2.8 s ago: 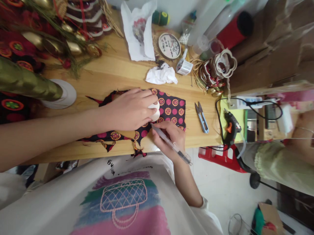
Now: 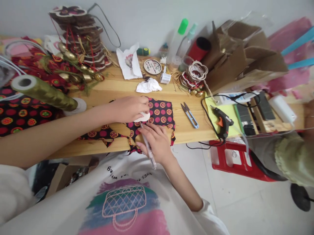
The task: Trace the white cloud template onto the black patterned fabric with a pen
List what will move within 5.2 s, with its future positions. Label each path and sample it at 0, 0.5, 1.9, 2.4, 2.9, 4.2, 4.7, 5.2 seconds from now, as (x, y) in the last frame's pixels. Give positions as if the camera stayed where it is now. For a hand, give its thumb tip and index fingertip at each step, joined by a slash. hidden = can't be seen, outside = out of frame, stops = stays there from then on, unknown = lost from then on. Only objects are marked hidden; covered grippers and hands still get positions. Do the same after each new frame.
translucent gray pen: (148, 146) (148, 146) (160, 132) (161, 132) (158, 133) (161, 132) stops
right hand: (136, 143)/(137, 131) (136, 143)/(136, 131) (148, 127)/(147, 125) (148, 126)/(147, 124) (145, 127)/(144, 125) (148, 126)/(147, 125) stops

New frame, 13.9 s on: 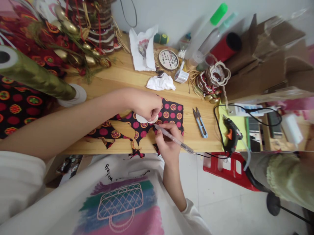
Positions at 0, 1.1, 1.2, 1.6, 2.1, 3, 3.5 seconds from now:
translucent gray pen: (175, 139) (176, 139) (177, 139) (176, 139) (175, 139) (184, 137) (186, 123)
right hand: (158, 131)/(159, 128) (159, 131)/(159, 127) (159, 130)/(160, 127) (160, 130)/(160, 127) (160, 131)/(160, 128) (169, 126)/(172, 124) (168, 115)/(169, 114)

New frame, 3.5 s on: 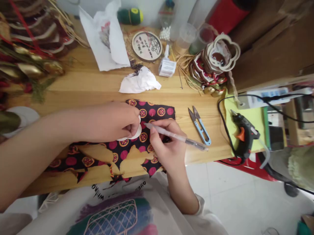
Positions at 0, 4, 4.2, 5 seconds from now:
translucent gray pen: (176, 136) (175, 145) (166, 160) (173, 146)
right hand: (151, 129)/(151, 127) (150, 136)/(148, 132) (148, 142)/(145, 137) (149, 136)/(148, 129)

